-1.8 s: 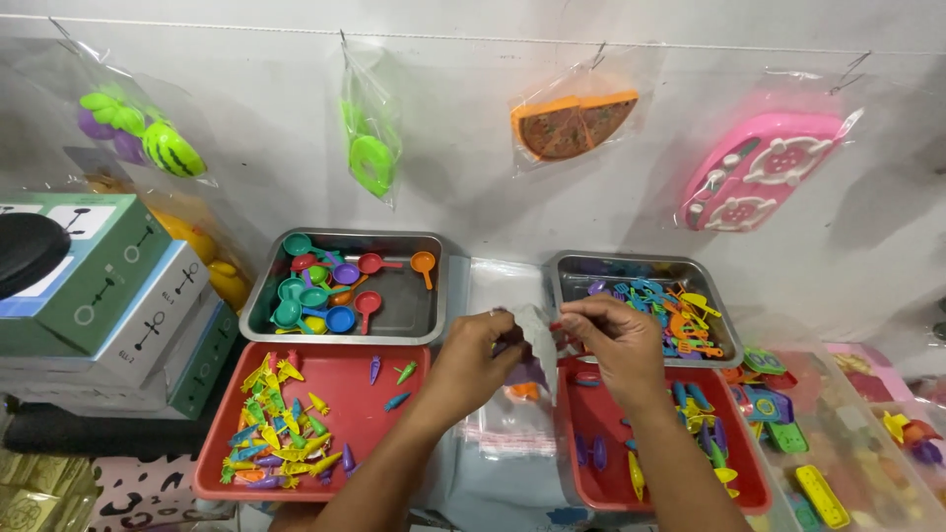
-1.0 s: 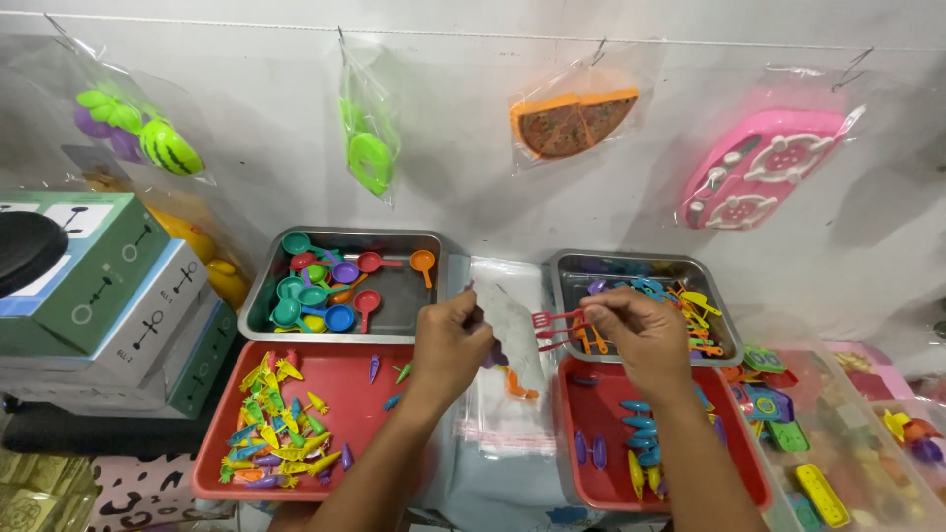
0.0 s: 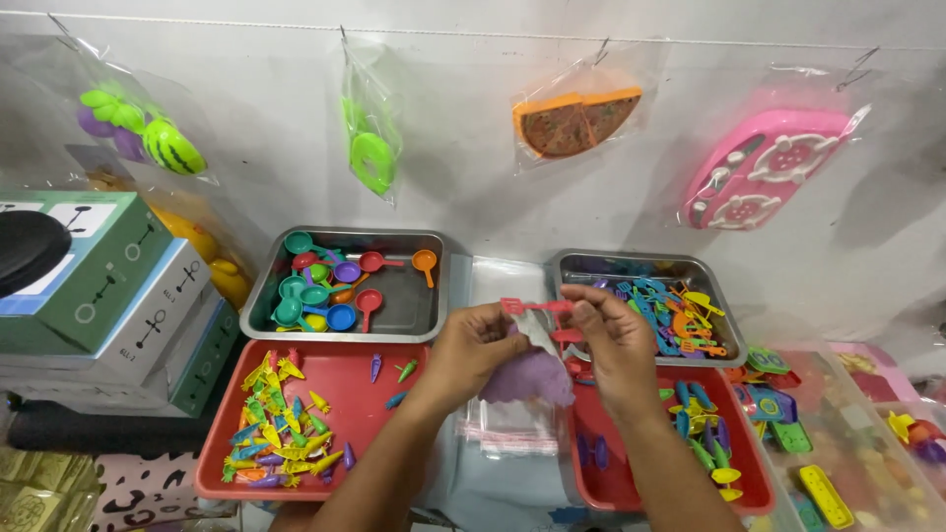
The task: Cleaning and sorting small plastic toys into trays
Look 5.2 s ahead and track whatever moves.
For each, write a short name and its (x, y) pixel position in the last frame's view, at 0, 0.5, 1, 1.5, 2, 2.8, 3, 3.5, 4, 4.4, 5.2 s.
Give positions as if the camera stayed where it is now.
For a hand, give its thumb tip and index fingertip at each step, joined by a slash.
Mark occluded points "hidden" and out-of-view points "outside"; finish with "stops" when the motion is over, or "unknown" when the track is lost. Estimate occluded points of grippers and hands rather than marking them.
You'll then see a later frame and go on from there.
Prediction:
purple and gray cloth: (529, 369) (527, 381) (530, 374) (535, 370) (538, 364) (536, 364) (500, 342) (522, 344) (537, 349) (524, 355) (483, 311)
red toy utensil set: (553, 318) (528, 324) (547, 316) (531, 321) (521, 309) (556, 307) (545, 300) (542, 286) (544, 286) (546, 318) (550, 355)
left hand: (542, 343)/(534, 334) (532, 351)/(514, 360) (534, 346)/(529, 351) (538, 349)/(528, 353) (542, 339)/(519, 359) (551, 347)/(549, 342) (515, 323)/(510, 330) (521, 317)/(504, 332) (530, 320)/(525, 337) (533, 334)/(520, 341) (436, 276)/(460, 277)
right hand: (577, 304)/(564, 289) (554, 335)/(554, 329) (574, 318)/(571, 316) (572, 320)/(559, 319) (558, 338)/(553, 334) (585, 302)/(581, 290) (577, 321)/(574, 305) (549, 325)/(551, 310) (549, 341)/(546, 320) (568, 314)/(566, 280) (564, 323)/(555, 317)

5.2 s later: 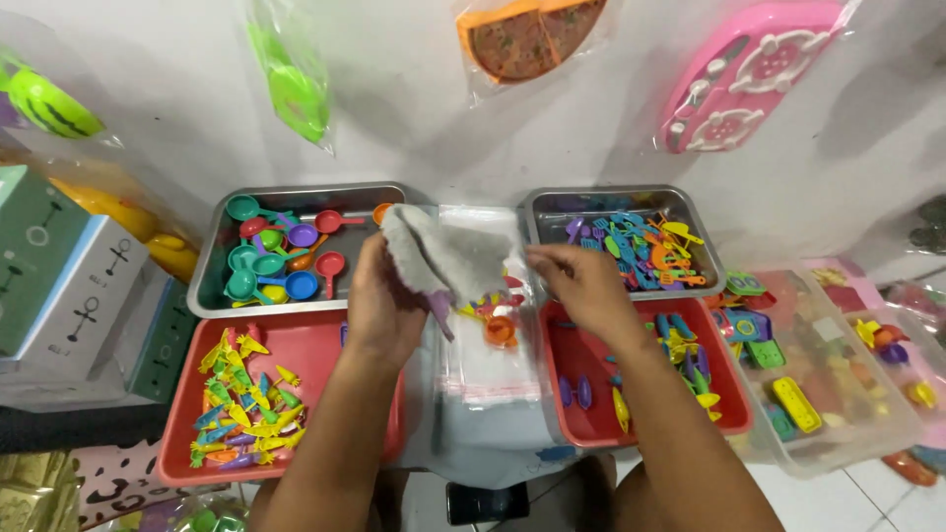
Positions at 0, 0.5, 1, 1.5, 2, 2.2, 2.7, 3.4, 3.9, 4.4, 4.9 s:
purple and gray cloth: (443, 262) (455, 273) (476, 282) (476, 294) (474, 307) (497, 300) (489, 293) (511, 282) (502, 281) (482, 294) (470, 298)
blue plastic toy fish halves: (609, 363) (609, 363) (616, 330) (495, 259) (492, 270) (486, 282) hidden hidden hidden hidden (509, 263)
left hand: (387, 228)/(414, 227) (426, 239)/(435, 247) (436, 256)/(444, 256) (463, 253)/(491, 241) (493, 270)/(492, 261) (488, 286)/(501, 271) (478, 288)/(481, 274) (490, 286)/(505, 270) (471, 282)/(471, 276) (475, 270)/(474, 257) (446, 245)/(461, 249)
right hand: (535, 267)/(526, 261) (618, 371)/(623, 352) (630, 335)/(631, 327) (511, 277)/(510, 269) (542, 223)/(511, 235) (538, 253)/(528, 244) (515, 287)/(516, 247) (533, 275)/(529, 263) (530, 269)/(530, 254) (561, 247)/(574, 240) (530, 247)/(527, 231)

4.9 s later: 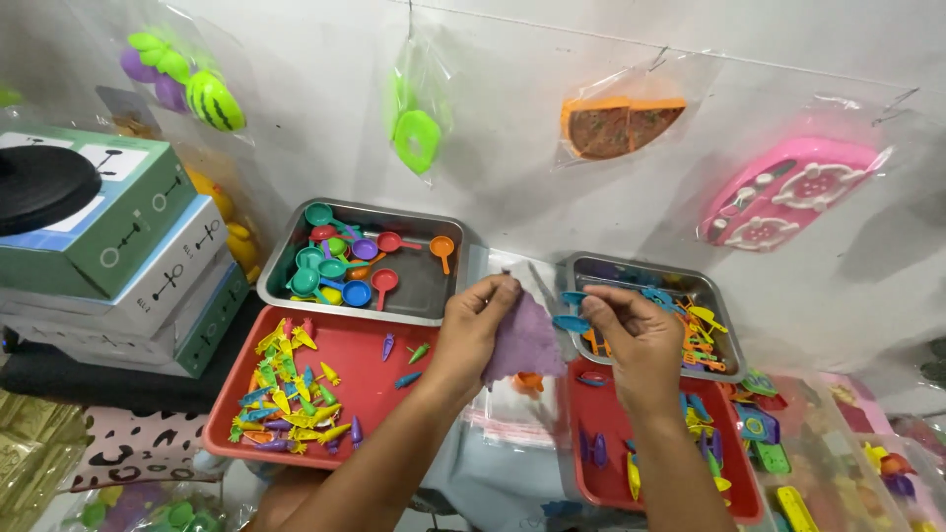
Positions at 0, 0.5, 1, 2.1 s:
purple and gray cloth: (525, 337) (531, 349) (534, 342) (362, 247)
blue plastic toy fish halves: (572, 312) (555, 291) (556, 297) (498, 347)
left hand: (513, 286)/(524, 293) (544, 315)/(533, 312) (548, 322)/(545, 311) (278, 225)/(337, 211)
right hand: (587, 302)/(585, 288) (553, 317)/(564, 284) (556, 319)/(568, 291) (523, 342)/(534, 315)

